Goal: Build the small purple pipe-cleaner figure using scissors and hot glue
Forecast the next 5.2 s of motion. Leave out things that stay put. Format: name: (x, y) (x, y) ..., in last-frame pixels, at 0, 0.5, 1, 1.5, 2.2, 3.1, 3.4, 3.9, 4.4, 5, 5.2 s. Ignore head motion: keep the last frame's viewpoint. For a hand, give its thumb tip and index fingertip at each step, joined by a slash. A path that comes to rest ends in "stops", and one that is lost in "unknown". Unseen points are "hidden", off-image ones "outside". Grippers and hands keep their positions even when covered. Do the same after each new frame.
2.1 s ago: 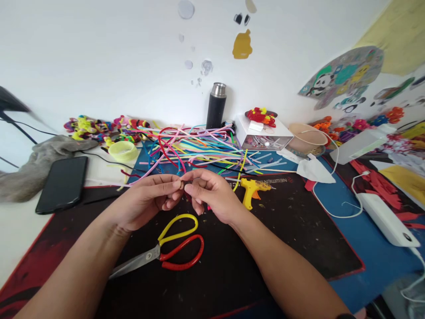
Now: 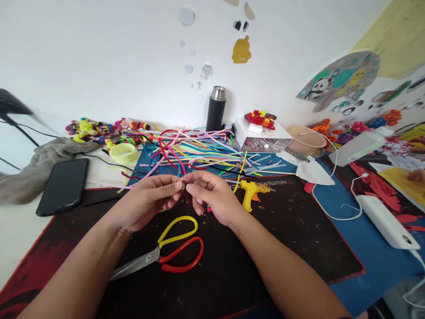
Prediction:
tiny dark pipe-cleaner piece: (184, 185) (184, 183) (185, 184) (186, 181) (186, 183) (187, 184) (185, 183) (178, 175) (174, 172) stops
left hand: (187, 184)/(181, 195) (187, 183)/(181, 191) (187, 184)/(182, 192) (188, 182)/(180, 191) (188, 187)/(183, 192) (187, 182)/(179, 195) (186, 181)/(179, 192) (182, 175)/(173, 186) (180, 173)/(171, 184) stops
right hand: (184, 186)/(183, 183) (185, 185)/(184, 182) (185, 185)/(183, 182) (189, 178)/(189, 180) (189, 179)/(191, 185) (185, 183)/(191, 189) (186, 182)/(192, 187) (197, 173)/(199, 178) (197, 188)/(196, 191) (194, 188)/(196, 189) (194, 186)/(196, 189)

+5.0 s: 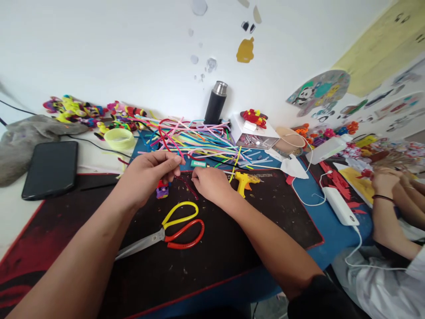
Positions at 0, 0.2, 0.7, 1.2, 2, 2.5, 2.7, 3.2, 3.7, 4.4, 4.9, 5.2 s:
scissors with red and yellow handles: (163, 234) (163, 234) (163, 234) (163, 234) (163, 234) (163, 234) (163, 234) (164, 235) (180, 231) (201, 195) (207, 181) (195, 174)
tiny dark pipe-cleaner piece: (183, 159) (183, 160) (186, 170) (184, 177) (188, 174) (184, 169) (181, 164) (175, 161) (174, 160) (162, 148) (170, 152) (165, 149)
left hand: (188, 159)/(178, 172) (190, 159)/(179, 171) (189, 169)/(183, 174) (187, 177)/(181, 183) (190, 175)/(184, 181) (188, 169)/(180, 174) (188, 166)/(177, 171) (183, 162)/(171, 169) (183, 161)/(169, 169) (163, 146)/(156, 158) (172, 153)/(165, 161) (168, 149)/(162, 159)
right hand: (193, 177)/(193, 178) (193, 175)/(193, 178) (190, 177)/(189, 177) (187, 177)/(187, 178) (189, 175)/(191, 179) (193, 174)/(192, 178) (181, 201)/(181, 200) (183, 230)/(180, 225) (193, 254)/(183, 234) (205, 215)/(196, 200) (214, 179)/(198, 188) (202, 172)/(185, 179)

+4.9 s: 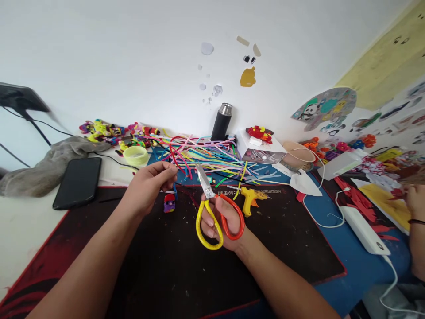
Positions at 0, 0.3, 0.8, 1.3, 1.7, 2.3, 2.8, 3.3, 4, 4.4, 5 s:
scissors with red and yellow handles: (211, 197) (200, 190) (197, 200) (196, 204) stops
tiny dark pipe-cleaner piece: (178, 168) (173, 166) (174, 167) (183, 173) (185, 174) (187, 175) stops
left hand: (180, 169)/(173, 176) (177, 166)/(170, 175) (178, 167)/(172, 172) (186, 174)/(181, 178) (190, 176)/(184, 181) (190, 177)/(186, 182) (192, 177)/(186, 182) stops
right hand: (217, 195)/(203, 203) (206, 188)/(191, 194) (194, 201)/(184, 204) (183, 210)/(183, 208) (186, 208)/(185, 209) (185, 207)/(187, 209) (185, 208)/(188, 209) (185, 206)/(189, 210) (185, 208)/(193, 214) stops

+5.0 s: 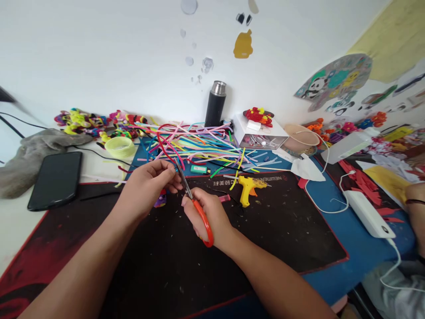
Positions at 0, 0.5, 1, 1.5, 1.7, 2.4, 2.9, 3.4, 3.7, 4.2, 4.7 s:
tiny dark pipe-cleaner piece: (175, 169) (173, 165) (167, 162) (171, 163) (171, 163) (172, 163) (173, 164) (174, 165) stops
left hand: (181, 171)/(176, 175) (179, 168)/(173, 172) (173, 160)/(167, 168) (176, 164)/(172, 171) (175, 164)/(172, 171) (177, 164)/(173, 171) (178, 164)/(174, 172) (176, 168)/(174, 172) (176, 168)/(174, 173) (176, 169)/(173, 173) (174, 172)/(174, 175)

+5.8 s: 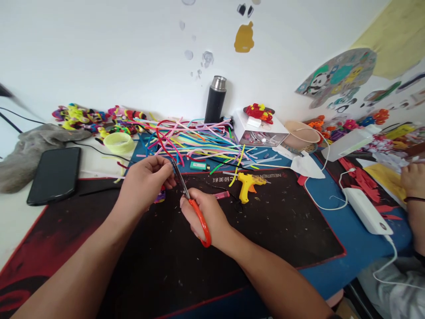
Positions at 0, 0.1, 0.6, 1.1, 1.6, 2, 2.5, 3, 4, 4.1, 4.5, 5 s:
right hand: (179, 202)/(184, 209) (180, 201)/(184, 210) (179, 203)/(183, 210) (178, 203)/(180, 209) (170, 201)/(180, 208) (166, 208)/(176, 205) (168, 210)/(177, 202) (167, 208)/(177, 202) (165, 208)/(177, 205) (163, 208)/(177, 206) (167, 203)/(181, 209) (169, 198)/(181, 209)

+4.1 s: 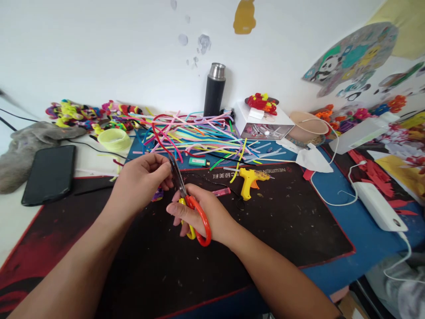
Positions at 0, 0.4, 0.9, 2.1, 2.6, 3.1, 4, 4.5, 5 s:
scissors with red and yellow handles: (185, 194) (186, 194) (186, 193) (193, 182) (196, 168) (193, 166) (200, 169) (192, 177) (184, 187)
tiny dark pipe-cleaner piece: (172, 164) (171, 165) (171, 165) (170, 165) (181, 173) (179, 169) (186, 175) (165, 156) (155, 149)
left hand: (175, 165)/(172, 170) (175, 166)/(171, 171) (176, 167)/(171, 173) (177, 165)/(169, 171) (187, 180)/(179, 185) (185, 171)/(178, 180) (191, 177)/(184, 181) (173, 158)/(163, 162) (158, 149)/(152, 154)
right hand: (157, 208)/(175, 205) (162, 203)/(179, 207) (165, 197)/(179, 207) (174, 184)/(184, 192) (179, 170)/(185, 175) (176, 167)/(183, 173) (183, 169)/(188, 175) (192, 174)/(176, 179) (168, 195)/(172, 196)

